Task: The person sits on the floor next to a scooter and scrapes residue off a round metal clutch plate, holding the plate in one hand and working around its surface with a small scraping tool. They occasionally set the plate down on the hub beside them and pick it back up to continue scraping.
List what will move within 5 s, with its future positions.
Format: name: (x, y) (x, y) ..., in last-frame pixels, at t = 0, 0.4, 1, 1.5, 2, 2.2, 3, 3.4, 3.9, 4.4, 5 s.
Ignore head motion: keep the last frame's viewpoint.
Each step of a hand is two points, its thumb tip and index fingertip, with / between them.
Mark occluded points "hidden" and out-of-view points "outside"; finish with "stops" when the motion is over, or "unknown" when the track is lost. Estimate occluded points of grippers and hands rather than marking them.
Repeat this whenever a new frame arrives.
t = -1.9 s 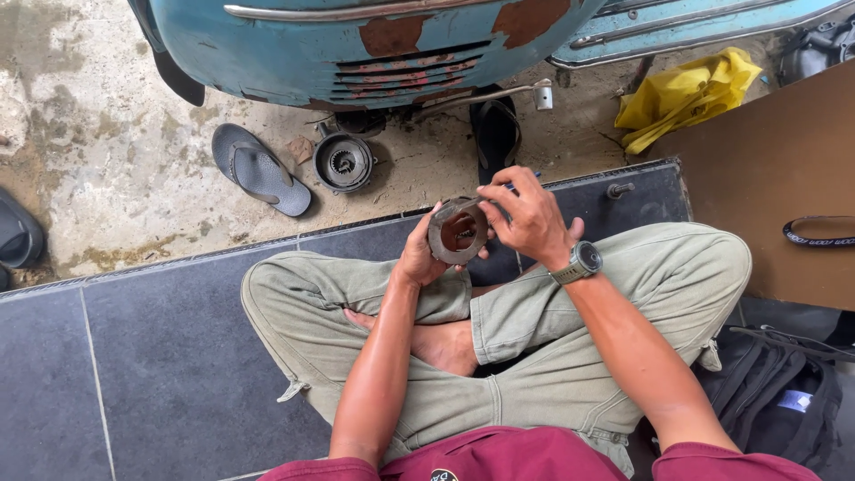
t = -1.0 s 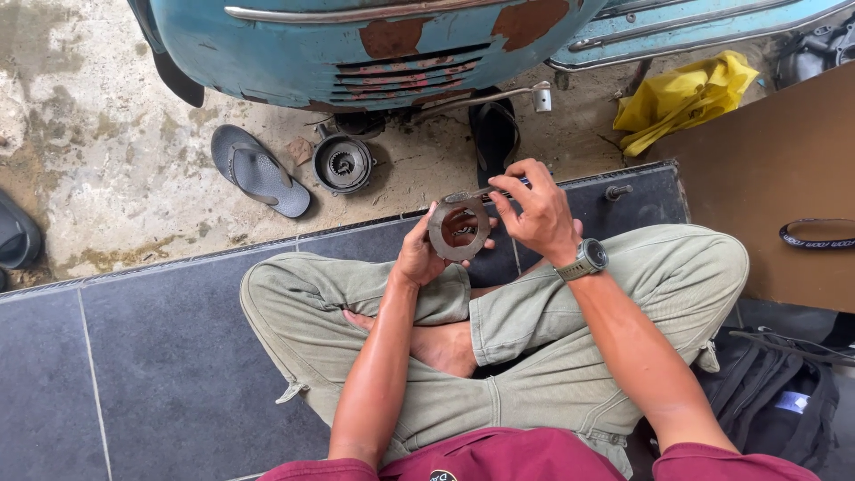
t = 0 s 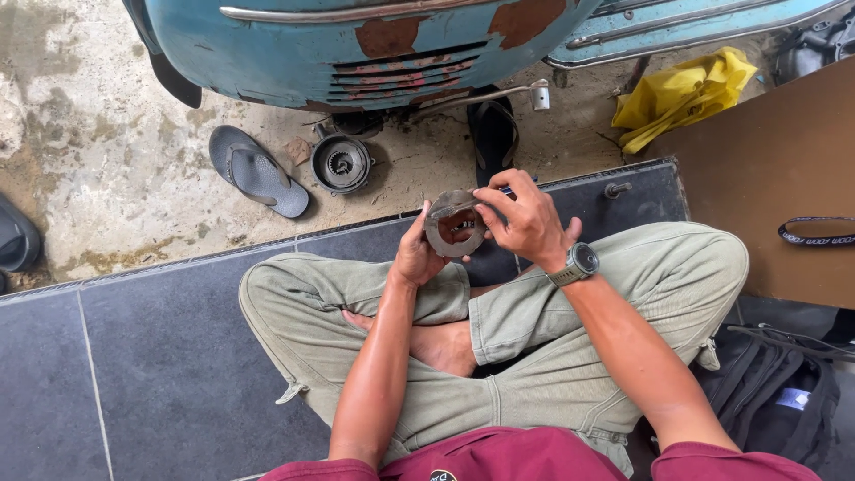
left hand: (416, 201)/(464, 199) (414, 201)/(464, 202) (424, 207)/(467, 197) (420, 209)/(465, 195) (425, 215)/(462, 195) (424, 213)/(461, 193) (421, 215)/(451, 184) (420, 217)/(452, 181) (420, 222)/(450, 179) stops
right hand: (480, 203)/(478, 195) (480, 200)/(480, 192) (492, 192)/(491, 182) (482, 199)/(481, 189) (488, 194)/(485, 183) (483, 199)/(480, 188) (484, 197)/(481, 186) (488, 194)/(486, 182) (488, 197)/(486, 186) (483, 198)/(479, 187) (489, 192)/(487, 183)

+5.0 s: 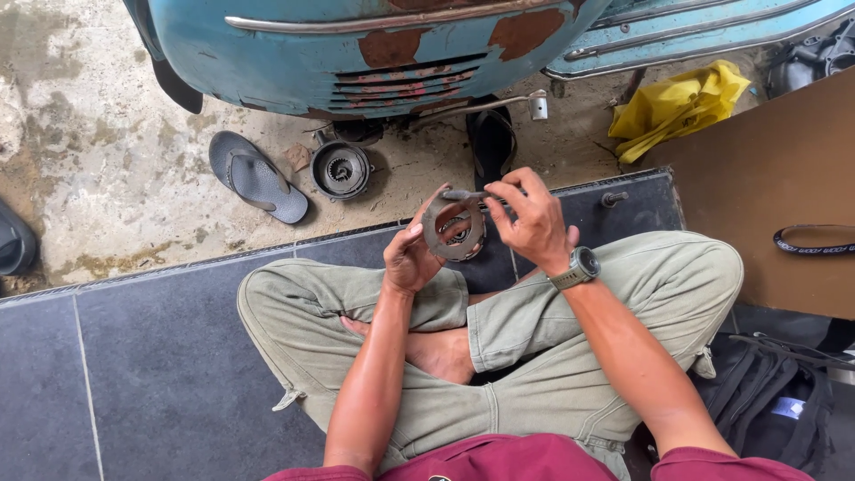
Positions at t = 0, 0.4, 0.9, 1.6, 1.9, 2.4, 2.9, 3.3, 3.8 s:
ring-shaped metal clutch plate: (453, 226) (452, 225) (450, 226) (448, 226) (445, 225) (443, 223) (439, 219) stops
left hand: (417, 231)/(446, 183) (413, 230)/(443, 185) (413, 229)/(443, 189) (409, 221)/(440, 193) (406, 219)/(442, 195) (403, 219)/(440, 193) (398, 216)/(437, 189) stops

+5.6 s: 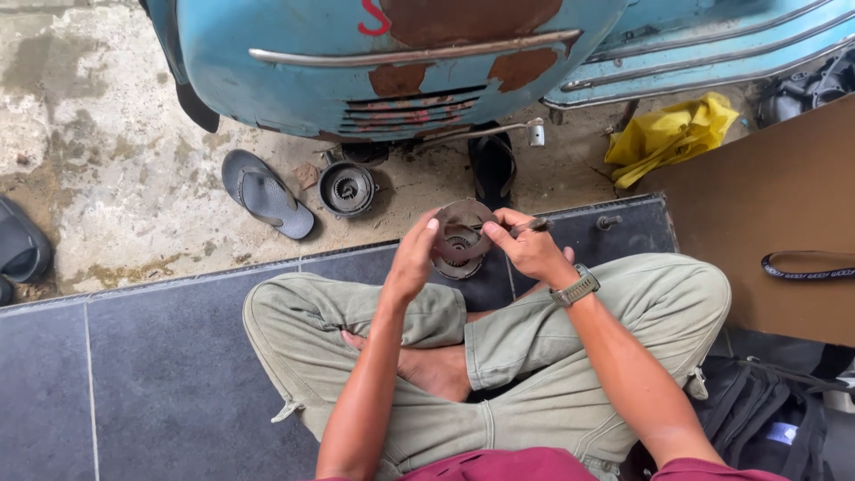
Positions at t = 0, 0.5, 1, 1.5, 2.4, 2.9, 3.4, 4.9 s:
ring-shaped metal clutch plate: (464, 228) (474, 224) (475, 222) (466, 232) (447, 223) (443, 220) (440, 218) (423, 210)
small thin scraping tool: (521, 227) (526, 227) (532, 225) (522, 223) (501, 212) (512, 207) (496, 214) (500, 220)
right hand: (487, 224)/(490, 239) (496, 217)/(500, 237) (496, 219)/(500, 235) (488, 220)/(493, 238) (505, 216)/(499, 202) (513, 214)/(508, 206) (500, 217)/(495, 209) (498, 223)/(496, 221)

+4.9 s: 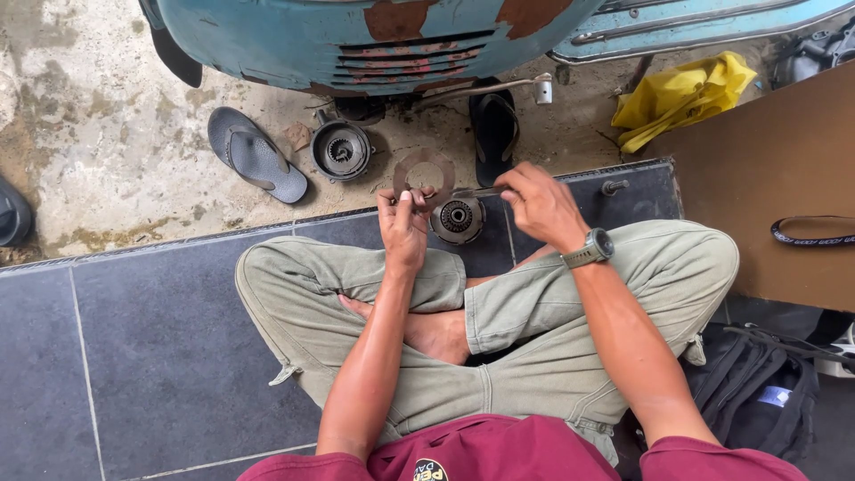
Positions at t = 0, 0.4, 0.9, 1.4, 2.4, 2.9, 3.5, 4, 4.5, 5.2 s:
ring-shaped metal clutch plate: (423, 178) (422, 179) (431, 174) (434, 173) (437, 175) (436, 175) (456, 186) (453, 198) (440, 208) (447, 217)
small thin scraping tool: (504, 188) (492, 197) (486, 197) (481, 193) (482, 201) (496, 192) (504, 166) (492, 210) (500, 188) (489, 187)
left hand: (403, 192)/(400, 194) (401, 191)/(403, 193) (411, 190)/(404, 180) (415, 191)/(406, 183) (419, 193)/(413, 185) (418, 194)/(411, 188) (431, 197)/(425, 192) (411, 193)/(421, 168) (394, 191)/(435, 168) (420, 195)/(455, 174)
right hand: (502, 192)/(500, 190) (494, 201)/(491, 198) (489, 201)/(487, 200) (484, 201)/(482, 198) (486, 203)/(486, 202) (498, 192)/(498, 191) (507, 179)/(503, 167) (477, 202)/(481, 208) (495, 200)/(494, 185) (488, 191)/(488, 188)

